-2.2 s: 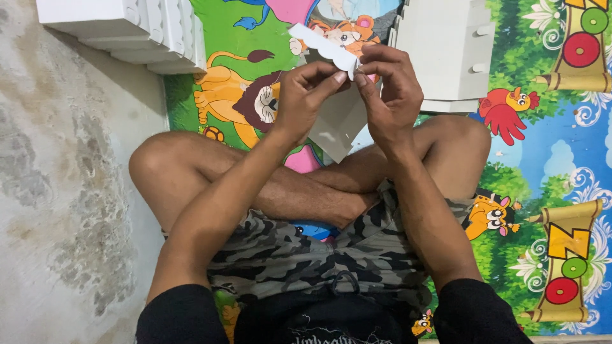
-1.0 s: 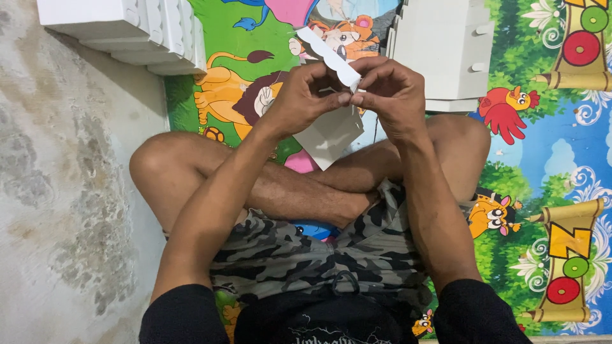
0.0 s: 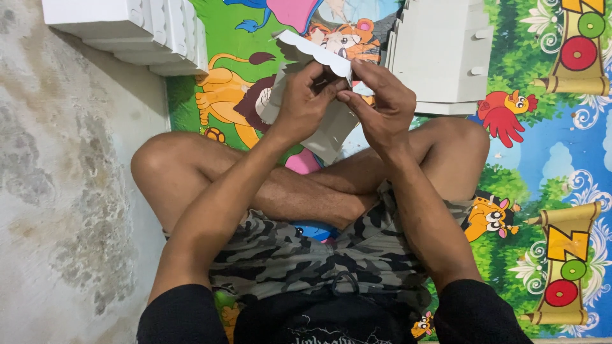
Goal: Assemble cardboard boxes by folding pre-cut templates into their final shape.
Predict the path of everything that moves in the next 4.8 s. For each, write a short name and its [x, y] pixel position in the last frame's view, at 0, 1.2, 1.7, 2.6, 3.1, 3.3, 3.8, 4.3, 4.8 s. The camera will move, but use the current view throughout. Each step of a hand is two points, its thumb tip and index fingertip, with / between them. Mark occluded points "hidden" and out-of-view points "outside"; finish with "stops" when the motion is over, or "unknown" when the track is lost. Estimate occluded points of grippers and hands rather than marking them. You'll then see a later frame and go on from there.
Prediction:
white cardboard box template: [320, 96] [361, 99] [350, 107] [347, 106] stops
left hand: [344, 80]/[345, 77] [333, 75]/[340, 57] [353, 84]/[354, 64] [348, 76]/[351, 73] [350, 77]/[352, 72] [348, 76]/[349, 71] [344, 72]/[346, 68] [345, 73]/[345, 70] [340, 73]/[340, 71]
right hand: [340, 92]/[357, 63] [419, 57]/[439, 35] [367, 79]/[371, 79] [357, 77]/[360, 74] [356, 78]/[355, 77] [355, 78]/[351, 72] [353, 78]/[352, 75] [351, 79]/[349, 75] [350, 80]/[347, 76]

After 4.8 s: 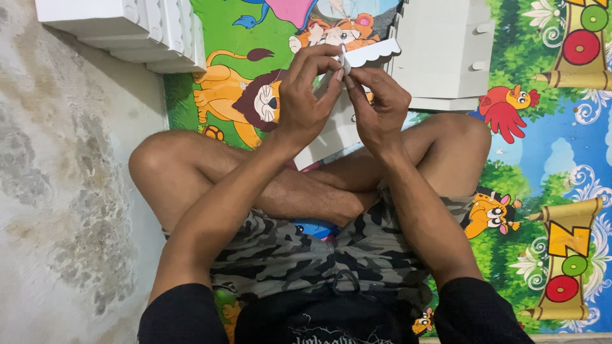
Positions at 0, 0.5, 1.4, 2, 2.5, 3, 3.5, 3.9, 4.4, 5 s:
left hand: [339, 70]/[339, 68] [342, 73]/[342, 70] [346, 77]/[347, 76] [347, 77]/[348, 78] [346, 73]/[346, 76] [346, 75]/[348, 74] [348, 78]/[352, 71] [352, 79]/[350, 77] [352, 81]/[350, 76] [352, 81]/[350, 62]
right hand: [349, 77]/[345, 73] [352, 76]/[354, 76] [353, 76]/[354, 81] [355, 79]/[357, 81] [353, 78]/[355, 75] [353, 81]/[358, 70] [356, 77]/[363, 75] [355, 79]/[362, 78] [357, 81]/[356, 69] [356, 80]/[356, 65]

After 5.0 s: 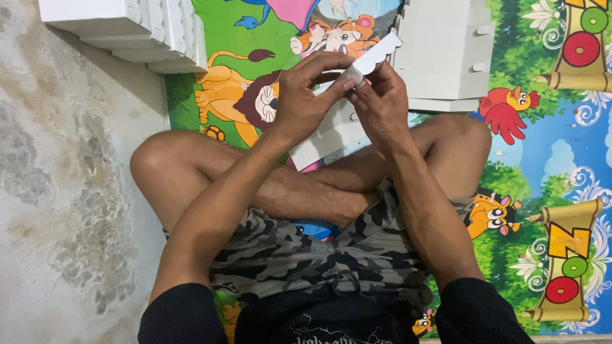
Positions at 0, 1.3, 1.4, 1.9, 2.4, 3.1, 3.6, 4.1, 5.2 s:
white cardboard box template: [340, 107] [348, 107] [349, 107] [356, 87] [349, 91] [346, 94] [343, 88] [338, 83] [349, 93]
left hand: [353, 80]/[352, 61] [353, 92]/[352, 66] [345, 88]/[347, 63] [338, 70]/[328, 11] [330, 67]/[330, 21] [329, 54]/[323, 24] [338, 64]/[323, 30] [319, 46]/[302, 7] [340, 66]/[325, 20]
right hand: [357, 79]/[357, 64] [362, 71]/[372, 82] [357, 73]/[363, 79] [408, 56]/[429, 17] [409, 56]/[407, 25] [403, 61]/[409, 23] [376, 62]/[385, 65] [378, 63]/[376, 58] [391, 59]/[392, 64]

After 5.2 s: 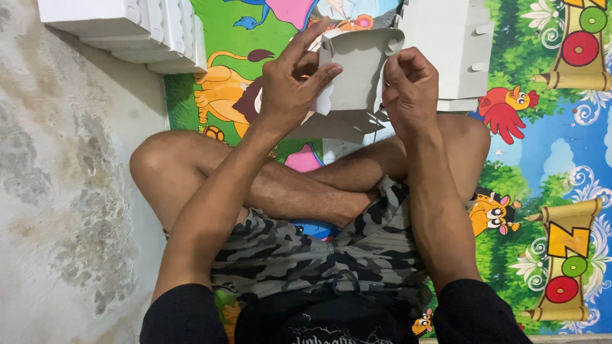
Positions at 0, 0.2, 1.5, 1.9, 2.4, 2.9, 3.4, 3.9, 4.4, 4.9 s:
white cardboard box template: [349, 94] [349, 93] [339, 100] [339, 98] [336, 91] [326, 85] [355, 51] [304, 36] [301, 37] [300, 43]
left hand: [340, 66]/[325, 21] [337, 65]/[325, 22] [307, 60]/[328, 42] [309, 57]/[328, 35] [298, 51]/[293, 16] [288, 46]/[285, 21] [327, 72]/[338, 56] [348, 82]/[347, 78] [336, 71]/[347, 68] [316, 49]/[300, 68]
right hand: [391, 59]/[392, 64] [400, 53]/[395, 39] [387, 69]/[374, 58] [388, 72]/[383, 49] [380, 65]/[376, 50] [363, 69]/[369, 59] [390, 52]/[400, 78] [357, 76]/[351, 79] [355, 96]/[343, 50] [330, 85]/[362, 42]

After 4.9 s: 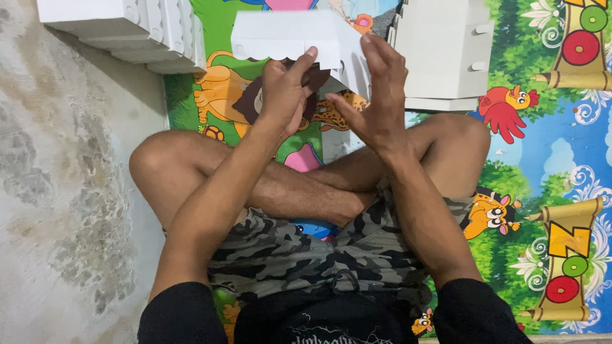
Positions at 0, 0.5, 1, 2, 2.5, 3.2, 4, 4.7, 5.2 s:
white cardboard box template: [301, 46] [298, 36] [305, 36] [307, 67] [305, 63] [308, 83] [304, 85] [304, 98] [308, 96]
left hand: [317, 51]/[301, 70] [320, 49]/[323, 65] [320, 57]/[318, 68] [329, 91]/[346, 71] [334, 84]/[330, 69] [319, 100]/[315, 89] [287, 136]/[286, 126] [287, 139]/[289, 129] [287, 140]/[290, 130]
right hand: [332, 88]/[364, 45] [370, 68]/[365, 65] [366, 72]/[369, 75] [359, 72]/[355, 74] [357, 73]/[357, 71] [359, 76]/[360, 72] [354, 83]/[356, 79] [351, 98]/[366, 86] [352, 94]/[365, 84]

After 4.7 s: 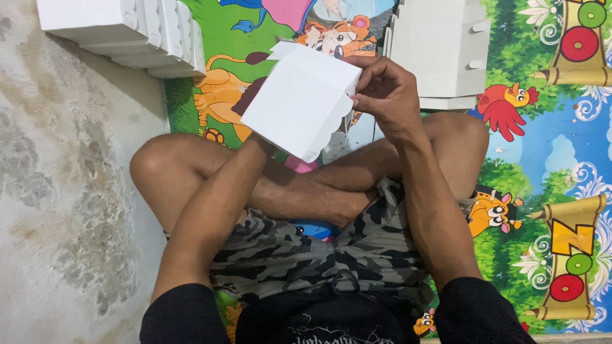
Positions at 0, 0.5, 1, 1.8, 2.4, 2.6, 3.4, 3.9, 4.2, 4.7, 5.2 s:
white cardboard box template: [302, 100] [306, 98] [311, 87] [295, 70] [291, 66] [342, 53] [349, 39] [333, 39] [327, 39] [307, 52] [308, 54]
left hand: [287, 141]/[289, 131] [286, 141]/[289, 132] [286, 138]/[290, 129] [334, 76]/[336, 69] [330, 80]/[322, 64] [342, 94]/[334, 102] [335, 91]/[348, 82] [345, 84]/[333, 83] [340, 85]/[340, 89] [337, 77]/[326, 65] [340, 78]/[336, 78]
right hand: [348, 100]/[363, 88] [349, 96]/[362, 85] [353, 82]/[369, 82] [329, 92]/[351, 71] [333, 95]/[350, 75] [380, 92]/[390, 72] [395, 60]/[400, 71] [363, 81]/[364, 78] [358, 73]/[353, 72] stops

